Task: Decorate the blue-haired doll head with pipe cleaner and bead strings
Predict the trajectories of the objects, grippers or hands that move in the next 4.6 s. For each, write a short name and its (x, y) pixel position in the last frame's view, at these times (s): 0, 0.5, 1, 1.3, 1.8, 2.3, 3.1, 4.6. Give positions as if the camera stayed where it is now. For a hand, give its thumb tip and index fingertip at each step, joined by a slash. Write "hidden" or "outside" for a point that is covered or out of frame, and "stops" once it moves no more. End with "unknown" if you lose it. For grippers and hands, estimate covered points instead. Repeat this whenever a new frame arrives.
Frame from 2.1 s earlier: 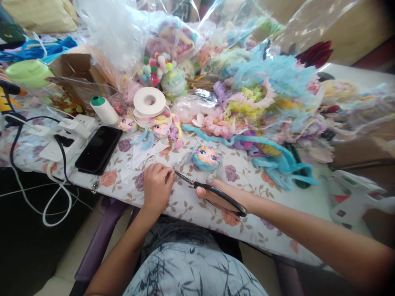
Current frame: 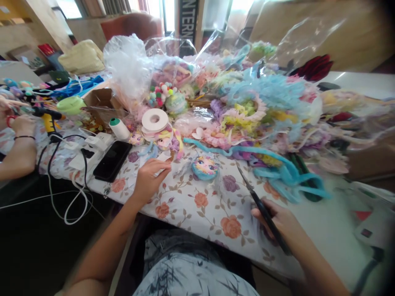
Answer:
black-handled scissors: hidden (276, 200) (273, 207) (263, 199) (264, 191) stops
left hand: (168, 168)/(170, 168) (93, 82)/(89, 90) (100, 77)/(99, 79) (172, 150)/(175, 140) (184, 167)/(193, 162) (168, 194)/(182, 193) (187, 163)/(194, 157) (185, 169)/(189, 166)

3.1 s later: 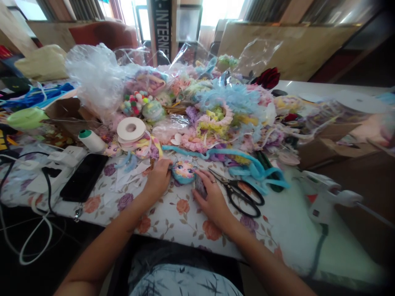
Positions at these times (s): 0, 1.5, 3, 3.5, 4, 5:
left hand: (166, 170)/(173, 163) (165, 177)/(168, 173) (170, 166)/(175, 160) (161, 183)/(166, 177) (161, 190)/(159, 191) (168, 168)/(169, 157)
right hand: (196, 188)/(194, 172) (203, 196)/(195, 188) (186, 174)/(194, 158) (184, 175)/(191, 164) (188, 177)/(197, 161) (196, 182)/(201, 191)

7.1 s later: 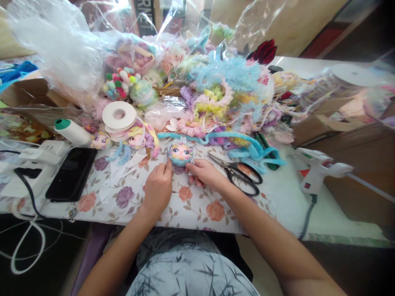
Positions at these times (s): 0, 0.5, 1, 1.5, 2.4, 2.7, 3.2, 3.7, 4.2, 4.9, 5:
black-handled scissors: (235, 172) (235, 172) (235, 172) (235, 172) (270, 181) (211, 196) (188, 189) (186, 187) stops
left hand: (169, 170)/(170, 159) (162, 174)/(165, 169) (159, 175)/(161, 177) (159, 175)/(160, 176) (157, 173)/(159, 175) (156, 171)/(158, 175) (160, 170)/(158, 174) (158, 170)/(156, 173) stops
right hand: (186, 164)/(189, 171) (186, 169)/(189, 176) (185, 173)/(188, 179) (192, 180)/(197, 188) (250, 179)/(256, 179) (207, 197)/(214, 212) (179, 183)/(190, 201) (175, 189)/(187, 200) (173, 189)/(186, 200) (174, 188)/(191, 199) (174, 187)/(190, 199)

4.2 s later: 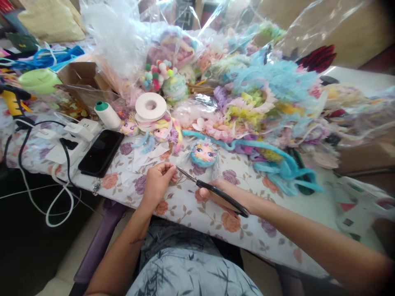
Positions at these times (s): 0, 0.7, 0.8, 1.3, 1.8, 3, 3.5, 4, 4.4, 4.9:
black-handled scissors: (211, 189) (211, 188) (212, 188) (210, 189) (211, 189) (209, 192) (208, 191) (208, 191) (214, 192) (213, 200)
left hand: (177, 167)/(177, 170) (178, 166)/(175, 169) (178, 166)/(175, 169) (177, 167)/(175, 171) (177, 166)/(174, 170) (177, 168)/(175, 170) (176, 168)/(175, 171) (177, 169)/(175, 171) (169, 169)/(167, 171) (168, 170)/(165, 172)
right hand: (194, 189)/(203, 202) (198, 188)/(210, 203) (198, 187)/(209, 203) (193, 189)/(204, 204) (197, 188)/(207, 203) (193, 193)/(205, 203) (195, 190)/(204, 204) (194, 193)/(206, 204) (205, 192)/(216, 206) (200, 193)/(214, 213)

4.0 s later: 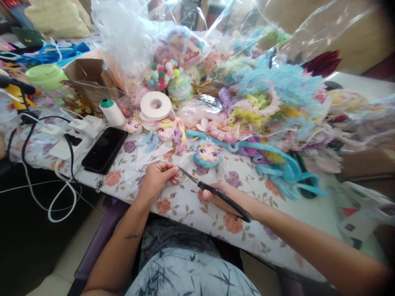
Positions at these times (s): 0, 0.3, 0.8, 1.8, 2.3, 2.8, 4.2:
black-handled scissors: (213, 192) (219, 192) (217, 200) (208, 194) (224, 201) (238, 208) (249, 203)
left hand: (181, 168)/(179, 171) (173, 168)/(171, 170) (172, 169)/(169, 171) (172, 172)/(169, 174) (89, 100)/(85, 95) (83, 61)/(79, 55) (198, 158)/(209, 148)
right hand: (198, 193)/(208, 204) (210, 192)/(219, 207) (205, 193)/(218, 213) (191, 196)/(215, 206) unknown

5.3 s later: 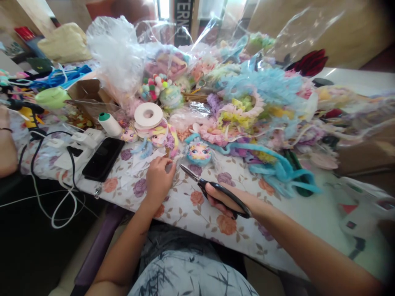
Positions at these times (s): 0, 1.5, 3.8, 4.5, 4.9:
black-handled scissors: (213, 190) (202, 181) (266, 216) (288, 202) (288, 202)
right hand: (202, 183)/(214, 203) (189, 174)/(205, 193) (267, 222)/(272, 220) (229, 173)/(231, 163) (214, 169)/(209, 173)

